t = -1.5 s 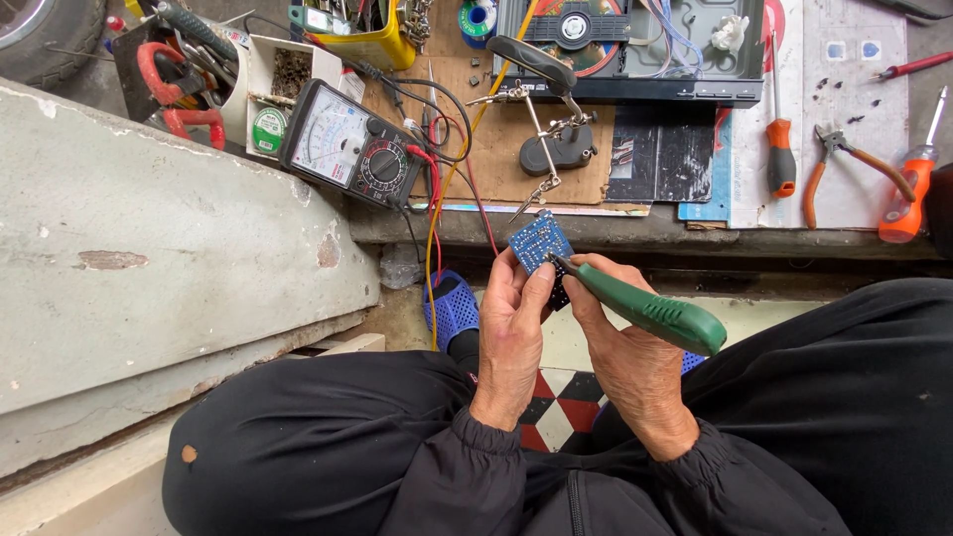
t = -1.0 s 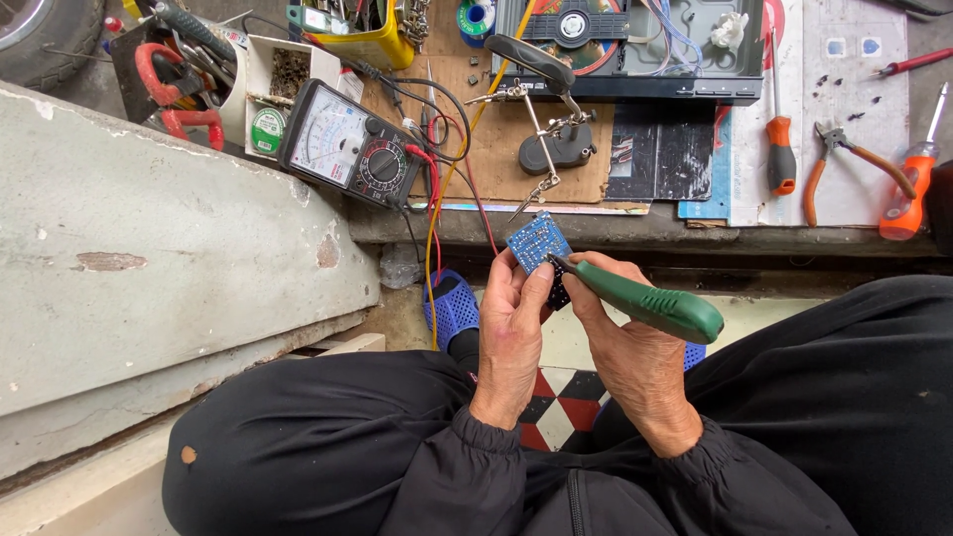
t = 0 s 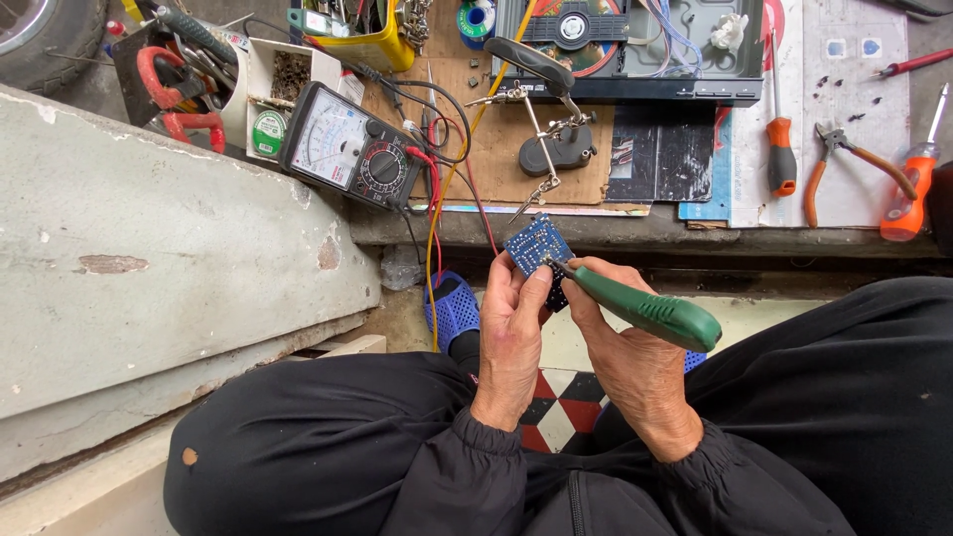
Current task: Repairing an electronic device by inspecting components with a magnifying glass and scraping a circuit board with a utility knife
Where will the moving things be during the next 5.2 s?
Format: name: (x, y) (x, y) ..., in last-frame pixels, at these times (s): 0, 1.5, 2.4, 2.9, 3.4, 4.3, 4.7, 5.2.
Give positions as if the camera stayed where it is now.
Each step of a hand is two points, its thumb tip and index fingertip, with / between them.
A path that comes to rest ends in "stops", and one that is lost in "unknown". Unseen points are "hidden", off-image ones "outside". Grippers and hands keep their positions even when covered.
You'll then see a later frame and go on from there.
small blue circuit board: (542, 256) (537, 255) (537, 252) (516, 255) (544, 258) stops
green utility knife: (642, 305) (632, 325) (658, 305) (692, 292) (668, 280) (654, 293) stops
left hand: (547, 274)/(537, 242) (538, 276)/(535, 242) (536, 274)/(522, 237) (506, 256)/(523, 239) (534, 258)/(544, 232) stops
right hand: (568, 286)/(571, 268) (564, 297)/(575, 265) (576, 298)/(587, 264) (601, 285)/(613, 253) (577, 273)/(586, 250) (577, 281)/(578, 260) stops

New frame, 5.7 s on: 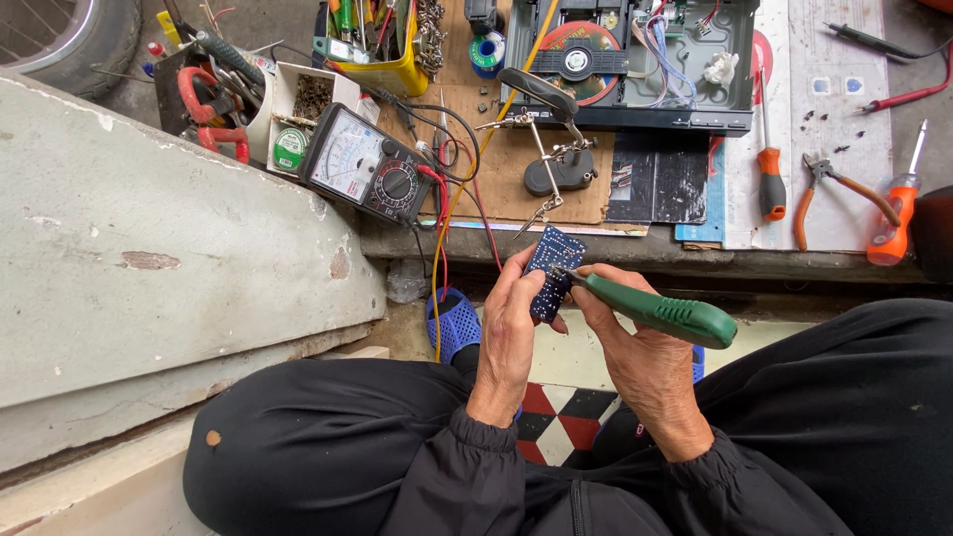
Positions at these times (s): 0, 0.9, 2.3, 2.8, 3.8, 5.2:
small blue circuit board: (551, 272) (598, 316) (544, 305) (543, 304) (549, 299) (554, 290)
green utility knife: (652, 308) (782, 299) (717, 286) (715, 286) (723, 282) (695, 278)
left hand: (537, 272)/(553, 245) (573, 312)/(593, 285) (560, 310)/(549, 287) (558, 310)/(549, 287) (510, 298)/(552, 269) (562, 328)/(522, 248)
right hand: (580, 296)/(584, 272) (690, 274)/(689, 250) (629, 296)/(613, 279) (626, 296)/(612, 280) (633, 284)/(623, 271) (623, 291)/(609, 282)

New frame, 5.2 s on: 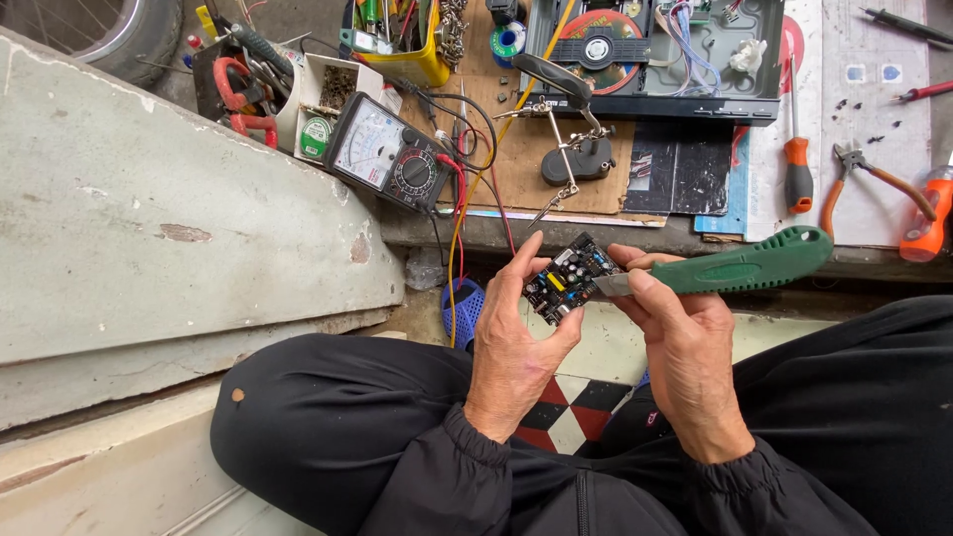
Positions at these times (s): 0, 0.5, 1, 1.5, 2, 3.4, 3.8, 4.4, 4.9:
small blue circuit board: (570, 278) (574, 278) (571, 278) (559, 282) (552, 284) (586, 266) stops
green utility knife: (716, 268) (710, 269) (720, 267) (692, 269) (663, 270) (687, 269) (699, 269) stops
left hand: (578, 318)/(539, 236) (586, 320)/(535, 235) (581, 319)/(535, 237) (577, 312)/(535, 243) (593, 305)/(543, 255) (558, 310)/(567, 267) (588, 325)/(584, 275) (592, 320)/(584, 274) (591, 306)/(592, 269)
right hand: (641, 281)/(627, 272) (651, 271)/(631, 271) (668, 266)/(640, 266) (619, 287)/(605, 268) (606, 297)/(587, 290) (640, 279)/(618, 269) (648, 276)/(629, 257) (647, 273)/(629, 254) (641, 267)/(630, 258)

